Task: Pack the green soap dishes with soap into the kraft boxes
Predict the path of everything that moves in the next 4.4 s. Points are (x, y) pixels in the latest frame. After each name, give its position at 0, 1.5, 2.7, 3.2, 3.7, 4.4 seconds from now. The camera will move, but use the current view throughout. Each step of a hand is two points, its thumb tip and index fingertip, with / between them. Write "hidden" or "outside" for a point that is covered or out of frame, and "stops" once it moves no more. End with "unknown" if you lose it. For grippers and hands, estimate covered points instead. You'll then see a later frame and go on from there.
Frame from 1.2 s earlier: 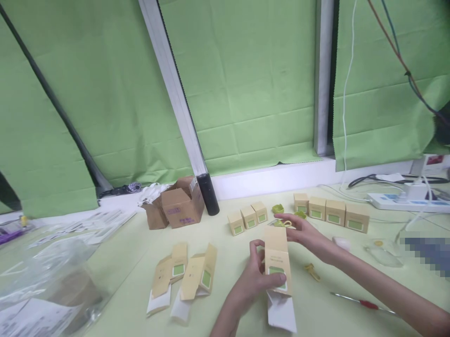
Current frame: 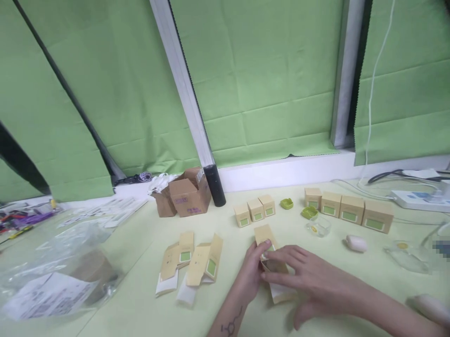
kraft box with green label: (272, 262) (296, 287) (228, 222) (234, 216) stops
kraft box with green label: (205, 262) (205, 262) (205, 262) (227, 260) (275, 261) (274, 264)
small yellow loop: (323, 271) (323, 271) (323, 271) (323, 271) (315, 263) (349, 222)
left hand: (271, 240)/(274, 235) (309, 317)/(281, 270) (234, 212)/(231, 208) (222, 271)/(227, 248) (279, 251)/(264, 236) unknown
right hand: (297, 326)/(267, 279) (291, 268)/(285, 273) (333, 284)/(320, 281) (357, 251)/(340, 243) (331, 275)/(316, 269) (354, 222)/(346, 222)

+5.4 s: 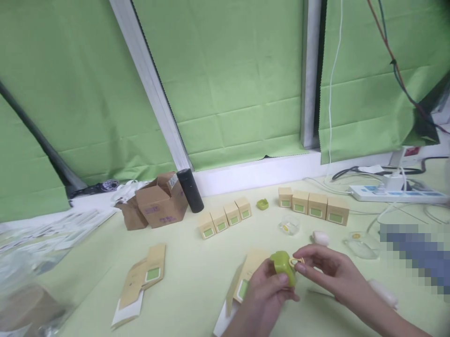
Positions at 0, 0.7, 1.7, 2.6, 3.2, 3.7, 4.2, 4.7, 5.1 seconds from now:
green soap dish: (283, 267) (291, 269) (298, 291) (302, 287) (290, 276) (287, 273) (289, 292) (285, 295) (288, 306)
pale pink soap bar: (321, 239) (321, 239) (321, 239) (321, 239) (317, 235) (302, 261) (296, 281) (293, 291) (293, 301)
small yellow loop: (297, 261) hidden (300, 289) (286, 284) hidden hidden hidden hidden hidden
left hand: (288, 276)/(290, 265) (290, 273)/(295, 261) (303, 292)/(289, 288) (278, 274)/(282, 290) (287, 274)/(282, 257) (297, 286)/(283, 258) (288, 278)/(308, 281) (283, 287)/(296, 278) (285, 286)/(297, 292)
right hand: (295, 265)/(293, 262) (300, 276)/(298, 279) (312, 316)/(293, 266) (304, 310)/(292, 265) (319, 239)/(310, 231) (302, 271)/(294, 249) (303, 296)/(284, 274) (298, 305)/(280, 282) (300, 312)/(276, 298)

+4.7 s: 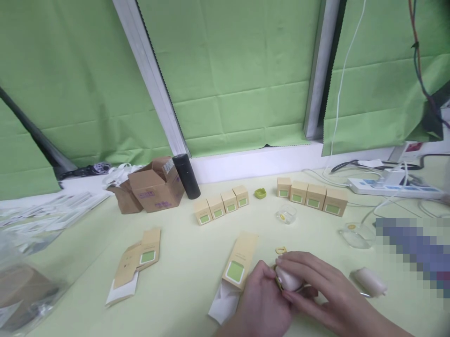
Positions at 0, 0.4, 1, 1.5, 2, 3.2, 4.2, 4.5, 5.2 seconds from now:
kraft box with green label: (239, 262) (239, 262) (239, 262) (239, 262) (239, 262) (227, 256) (252, 286) (255, 276) (240, 258)
green soap dish: (279, 280) (282, 290) (283, 291) (281, 277) (290, 275) (291, 201) (264, 226) (266, 229) hidden
pale pink soap bar: (288, 277) (288, 286) (292, 287) (282, 270) (292, 264) hidden hidden hidden hidden
clear plastic lid: (285, 216) (285, 216) (285, 216) (285, 216) (285, 216) (289, 210) (253, 227) (259, 231) hidden
left hand: (279, 273)/(292, 265) (280, 273)/(292, 279) (283, 281)/(291, 285) (278, 263)/(288, 266) (269, 247)/(294, 269) (235, 244)/(232, 242) (255, 283)/(253, 255) (253, 269)/(249, 247) (237, 248)/(244, 249)
right hand: (292, 290)/(276, 268) (294, 297)/(272, 284) (295, 302)/(279, 296) (292, 273)/(281, 259) (298, 275)/(288, 253) (284, 202)/(284, 199) (256, 225)/(254, 217) (260, 232)/(259, 237) (256, 266)/(248, 235)

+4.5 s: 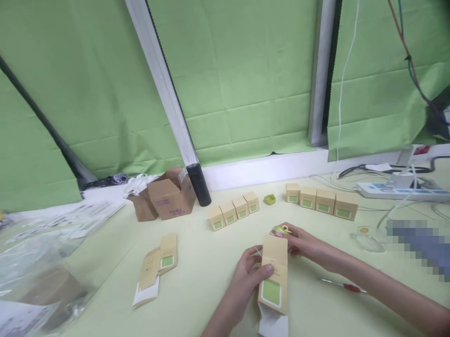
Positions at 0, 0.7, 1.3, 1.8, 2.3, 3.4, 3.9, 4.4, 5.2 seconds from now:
kraft box with green label: (274, 275) (258, 259) (255, 261) (257, 262) (283, 277) (284, 284) (204, 224) stops
kraft box with green label: (161, 260) (161, 260) (161, 260) (161, 260) (161, 260) (161, 260) (161, 260) (167, 253) (255, 246)
left hand: (271, 268)/(264, 249) (255, 248)/(261, 251) (249, 247)/(251, 258) (253, 251)/(255, 255) (291, 303)/(277, 271) (291, 305)/(277, 258) (207, 211)/(205, 207) (175, 251)/(166, 247) (256, 236)/(249, 233)
right hand: (275, 234)/(274, 239) (274, 265)/(263, 237) (278, 300)/(253, 300) (273, 288)/(258, 285) (291, 267)/(283, 245) (278, 258)/(273, 252) unknown

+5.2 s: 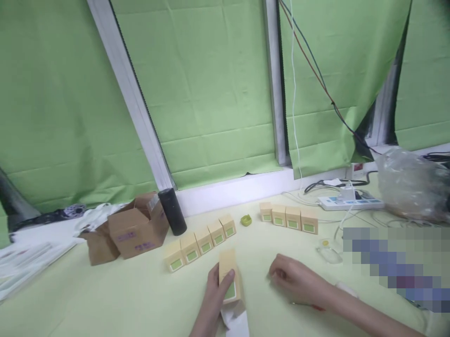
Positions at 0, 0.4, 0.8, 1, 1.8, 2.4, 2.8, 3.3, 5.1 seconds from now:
green soap dish: (246, 220) (246, 220) (246, 220) (246, 220) (265, 295) (262, 303) (268, 305) (276, 308) outside
pale pink soap bar: (346, 289) (346, 289) (288, 268) stops
small yellow loop: (271, 278) hidden hidden hidden hidden (277, 285) (285, 282) hidden outside
left hand: (229, 267)/(224, 263) (216, 266)/(209, 259) (227, 278)/(225, 264) (220, 276)/(220, 267) (264, 310)/(254, 275) (246, 294)/(251, 299) (259, 304)/(254, 271) (273, 311)/(265, 283) unknown
right hand: (275, 273)/(273, 278) (332, 261)/(339, 265) (299, 273)/(294, 263) (271, 255)/(271, 243) (268, 278)/(265, 284) (278, 288)/(270, 280) (285, 286)/(282, 280) (280, 301)/(278, 308) outside/(293, 330)

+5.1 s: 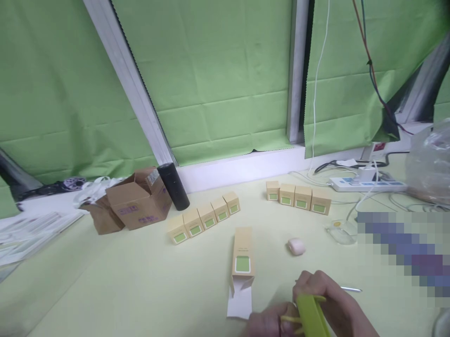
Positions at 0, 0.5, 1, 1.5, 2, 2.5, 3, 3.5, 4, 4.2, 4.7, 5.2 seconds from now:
green soap dish: (311, 316) (327, 232) (326, 230) (304, 288) (315, 310) (302, 299) (288, 288) (284, 287) (286, 290) (287, 287) (350, 220) (331, 236)
pale pink soap bar: (295, 246) (295, 246) (293, 240) (284, 283) (296, 301) (291, 296) (289, 295) (287, 296) (289, 300) (284, 285) (337, 218) hidden
clear plastic lid: (341, 233) (341, 233) (341, 233) (341, 233) (341, 233) (341, 233) (341, 233) (341, 233) (341, 233) (341, 233) (341, 233) (319, 244)
small yellow loop: (292, 323) (327, 234) (321, 259) (316, 284) (331, 313) hidden hidden hidden hidden hidden hidden hidden
right hand: outside/(310, 316) (317, 241)/(324, 224) (316, 241)/(316, 217) (296, 301)/(287, 273) (306, 324)/(293, 298) (297, 325)/(284, 278) (299, 308)/(287, 295) (310, 301)/(296, 295) (313, 307)/(301, 302) (306, 312)/(285, 269) (338, 225)/(328, 215) (336, 247)/(312, 235)

